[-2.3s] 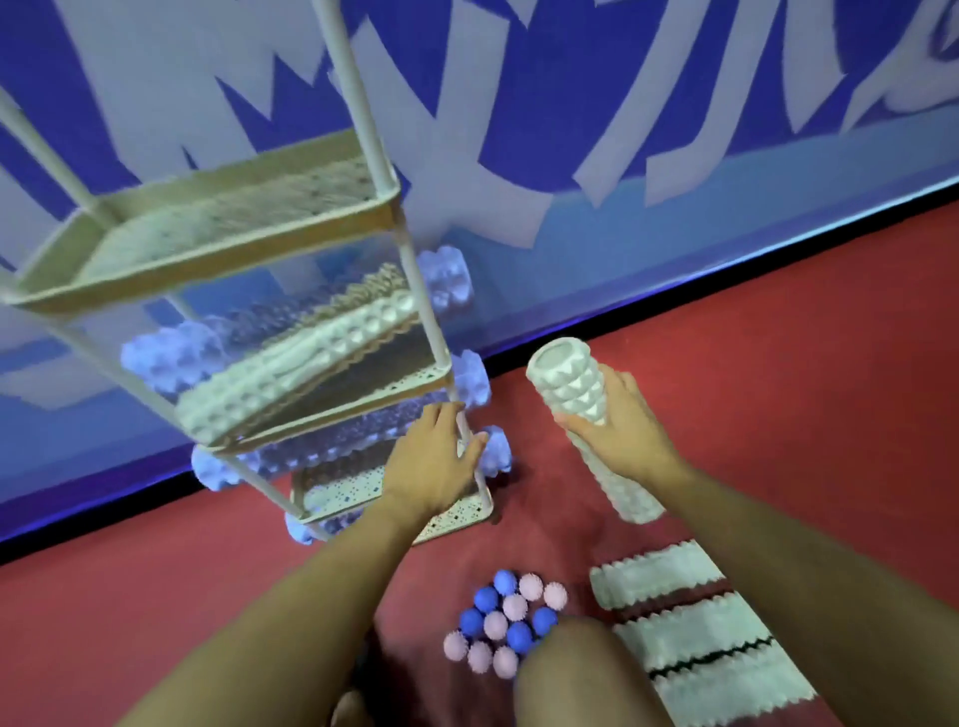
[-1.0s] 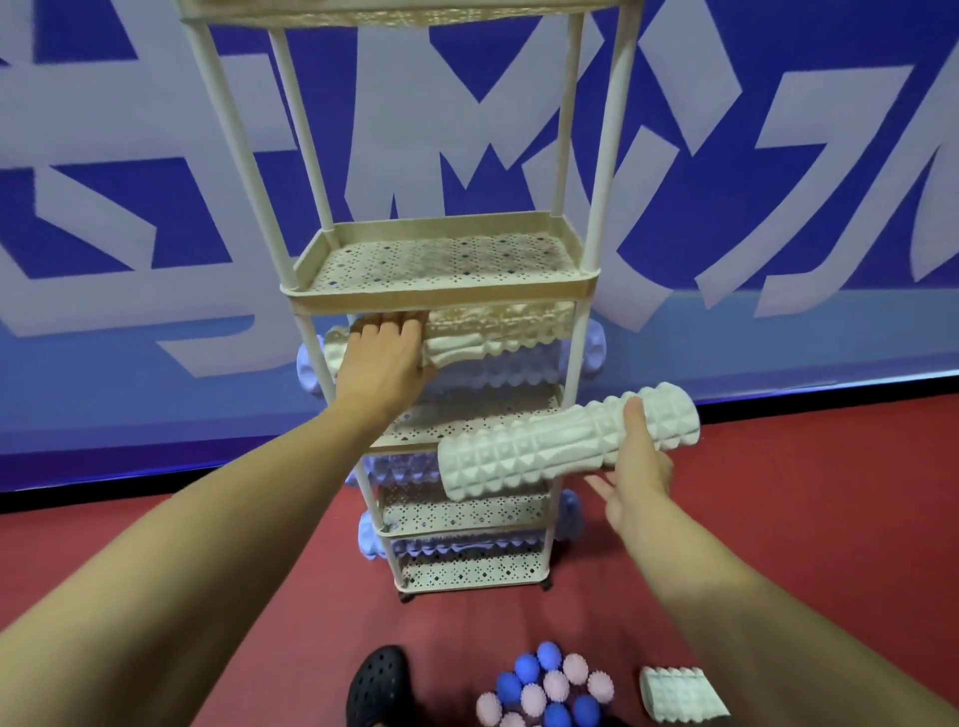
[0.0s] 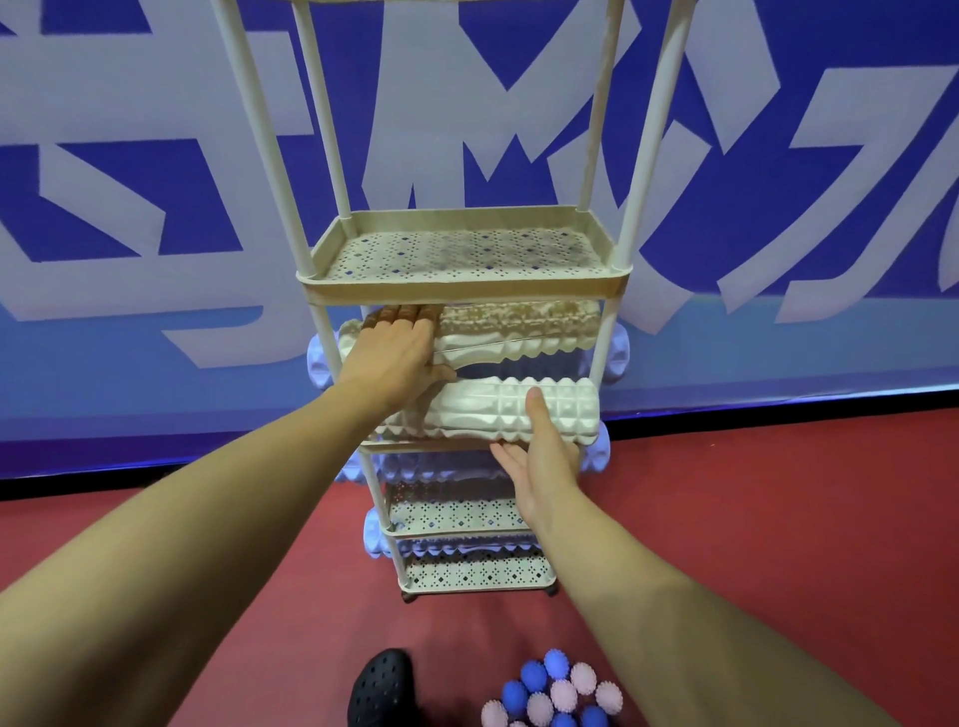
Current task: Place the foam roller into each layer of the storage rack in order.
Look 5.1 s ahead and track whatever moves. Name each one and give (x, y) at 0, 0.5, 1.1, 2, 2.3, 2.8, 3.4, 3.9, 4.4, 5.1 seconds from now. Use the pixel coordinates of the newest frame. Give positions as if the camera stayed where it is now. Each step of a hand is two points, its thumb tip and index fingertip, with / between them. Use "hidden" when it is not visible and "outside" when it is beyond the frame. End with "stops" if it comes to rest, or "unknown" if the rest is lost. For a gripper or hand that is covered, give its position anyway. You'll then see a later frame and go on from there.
white foam roller: (487, 409) (480, 396) stops
left hand: (458, 368)/(417, 339) (453, 359)/(414, 354) (453, 361)/(413, 348) (458, 367)/(436, 313) (460, 364)/(434, 307) (454, 365)/(436, 309) (456, 352)/(434, 357) (466, 364)/(438, 317) (450, 358)/(405, 339) (680, 506)/(645, 451)
right hand: (524, 387)/(536, 401) (519, 383)/(553, 394) (509, 364)/(539, 382) (529, 366)/(594, 355) (533, 369)/(571, 364) (537, 363)/(554, 372) (563, 343)/(567, 374) (548, 368)/(557, 366) (556, 360)/(578, 361) (741, 565)/(752, 520)

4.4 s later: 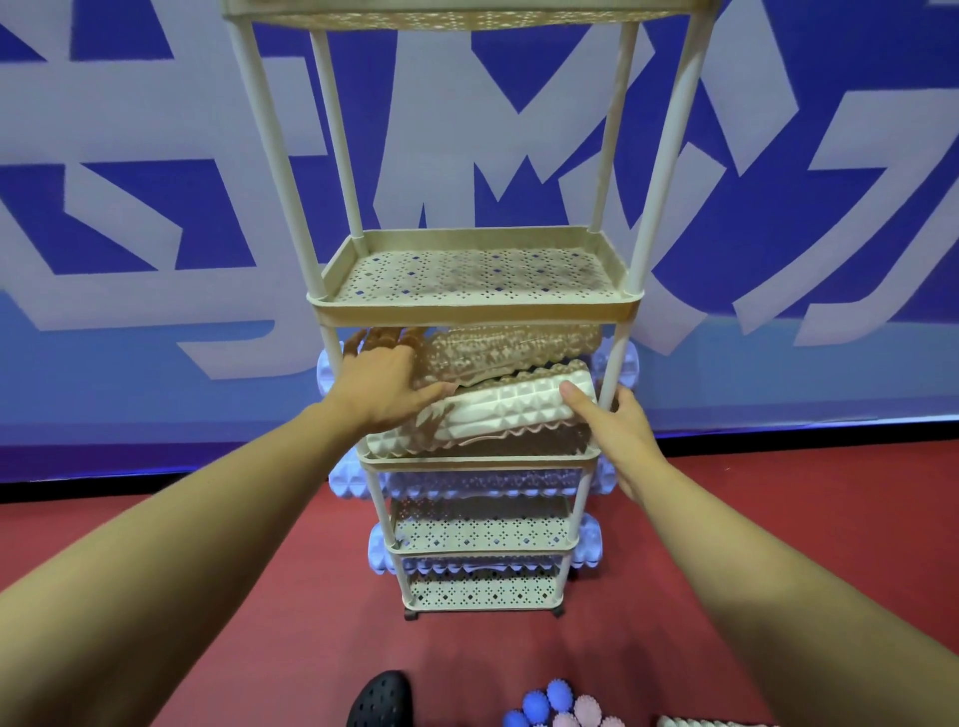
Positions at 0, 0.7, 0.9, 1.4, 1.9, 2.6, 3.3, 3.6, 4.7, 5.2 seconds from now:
white foam roller: outside outside outside outside outside (774, 550) (489, 238) (464, 220) (481, 248) (485, 228)
white foam roller: hidden outside outside outside outside (899, 690) (764, 363) (736, 354) (616, 382) (594, 336)
left hand: (454, 380)/(410, 359) (687, 544)/(652, 483) (781, 632)/(738, 566) outside/(712, 692) outside (755, 621)/(695, 557) (395, 323)/(356, 240) (385, 277)/(342, 234) (420, 261)/(417, 201) (416, 258)/(403, 234)
right hand: (562, 385)/(585, 385) (753, 607)/(765, 558) outside/(863, 694) outside outside (892, 662)/(857, 676) (747, 355)/(802, 331) (723, 351)/(753, 330) (604, 408)/(633, 332) (582, 358)/(621, 278)

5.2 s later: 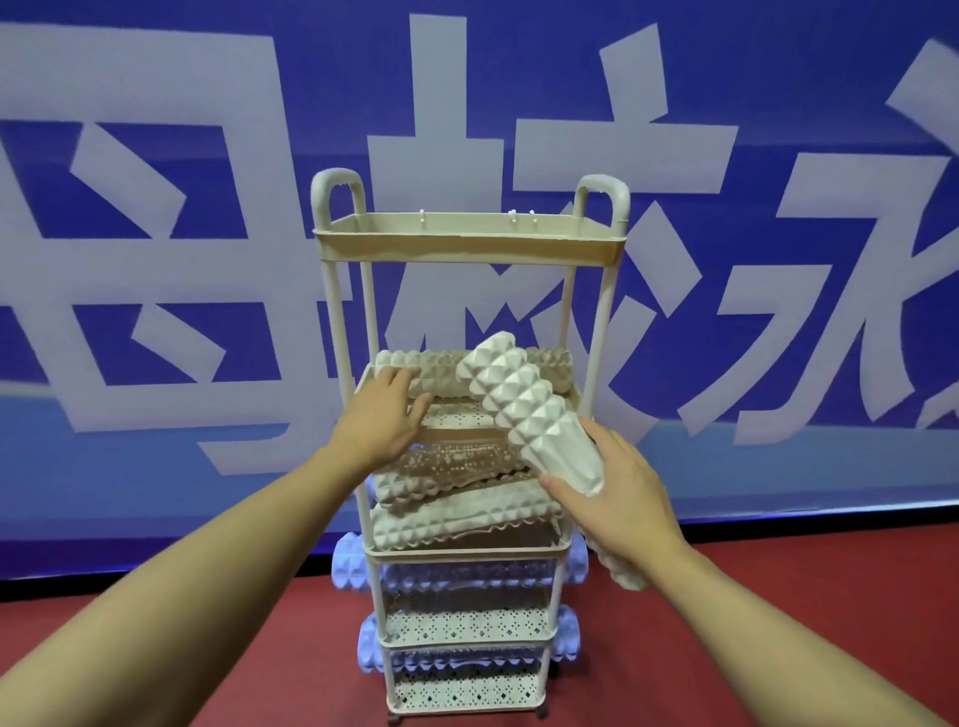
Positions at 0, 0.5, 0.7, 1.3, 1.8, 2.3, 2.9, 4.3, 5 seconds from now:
white foam roller: (557, 453) (505, 389) (494, 383) (471, 385) stops
white foam roller: outside outside outside outside outside outside outside outside (692, 554)
left hand: (427, 394)/(416, 373) (403, 457)/(386, 404) (402, 470)/(387, 403) (413, 483)/(394, 406) (415, 483)/(394, 406) (424, 464)/(404, 414) outside outside/(727, 711) (584, 493)/(536, 492)
right hand: (546, 476)/(571, 418) (491, 409)/(499, 353) (484, 402)/(482, 349) (455, 406)/(453, 351) (478, 402)/(472, 364) (571, 481)/(568, 442) outside outside (739, 539)/(690, 541)

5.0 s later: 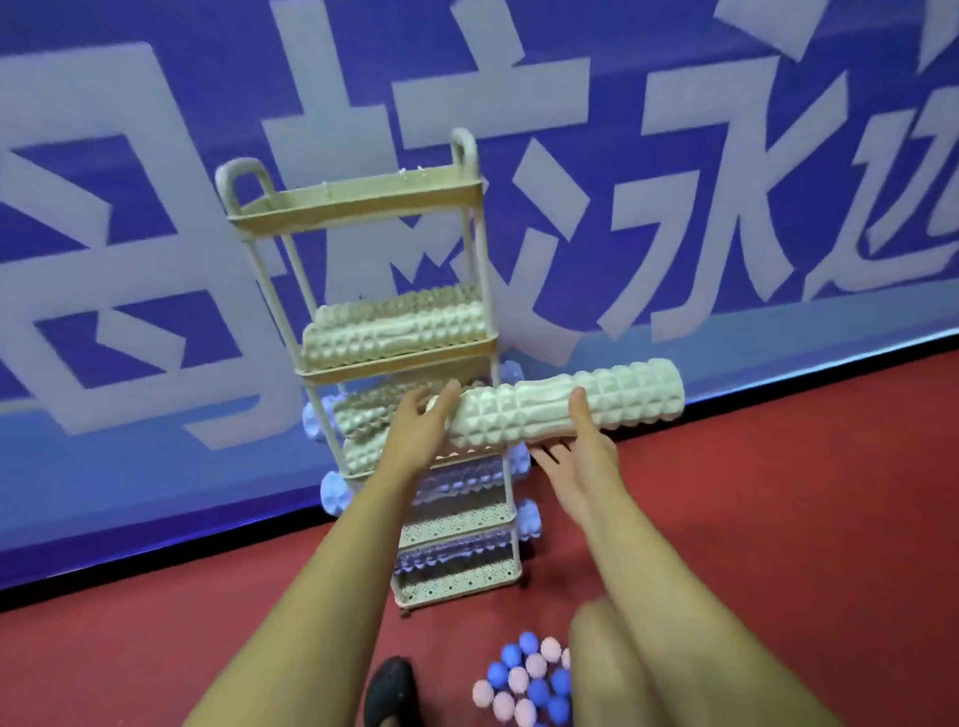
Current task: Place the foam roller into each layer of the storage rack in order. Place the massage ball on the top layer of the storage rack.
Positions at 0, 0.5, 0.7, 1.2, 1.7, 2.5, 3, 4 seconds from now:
white foam roller: (551, 406) (359, 376) (383, 346) (388, 276) (388, 289) stops
left hand: (463, 376)/(444, 389) (242, 349)/(260, 368) (265, 321)/(284, 345) (265, 297)/(236, 303) (278, 299)/(277, 303) (359, 445)/(345, 418) (453, 684)/(436, 647) (487, 693)/(477, 671)
right hand: (569, 385)/(559, 403) (401, 362)/(440, 369) (408, 382)/(406, 301) (390, 298)/(409, 254) (402, 309)/(402, 265) (406, 396)/(412, 364) (509, 674)/(514, 636) (530, 716)/(550, 722)

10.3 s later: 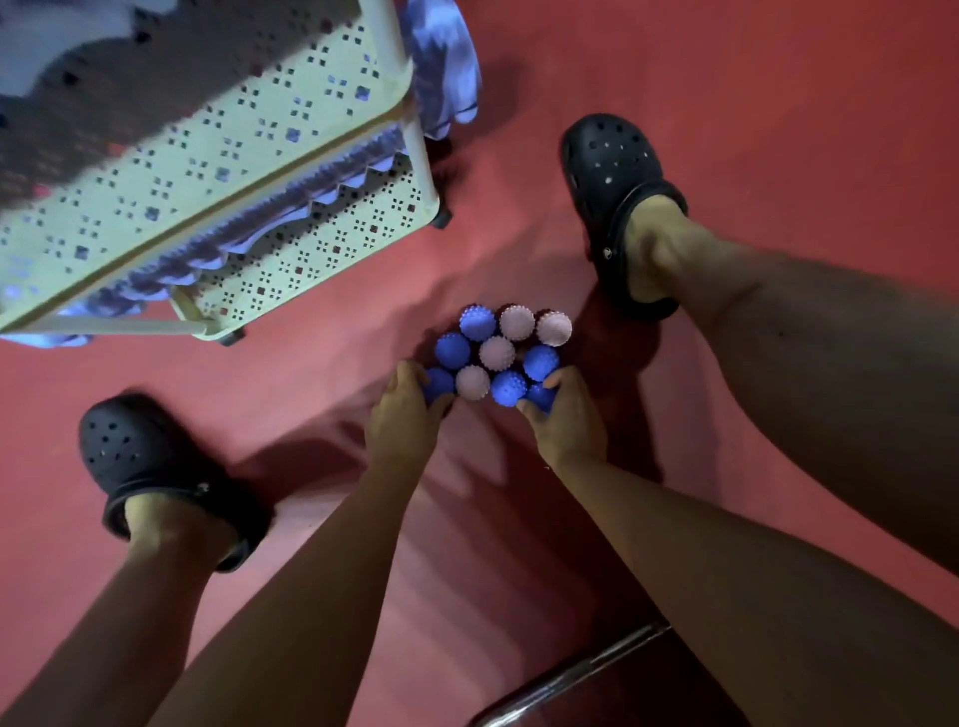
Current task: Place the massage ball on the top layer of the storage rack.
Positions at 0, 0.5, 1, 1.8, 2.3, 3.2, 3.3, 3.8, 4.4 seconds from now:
blue spiky massage ball: (436, 385) (439, 413) (424, 443) (376, 542) hidden hidden hidden hidden hidden
pink spiky massage ball: (472, 382) (472, 382) (472, 383) (358, 461) hidden hidden hidden hidden hidden
blue spiky massage ball: (541, 396) (536, 420) (527, 443) (482, 507) hidden hidden hidden hidden hidden
blue spiky massage ball: (508, 388) (508, 388) (509, 389) (463, 432) hidden hidden hidden hidden hidden
left hand: (450, 396)/(419, 383) (440, 413)/(439, 378) (486, 379)/(469, 403) (378, 458)/(398, 454) unknown
right hand: (520, 403)/(548, 389) (523, 419)/(550, 402) (512, 379)/(511, 412) (479, 445)/(444, 449) unknown

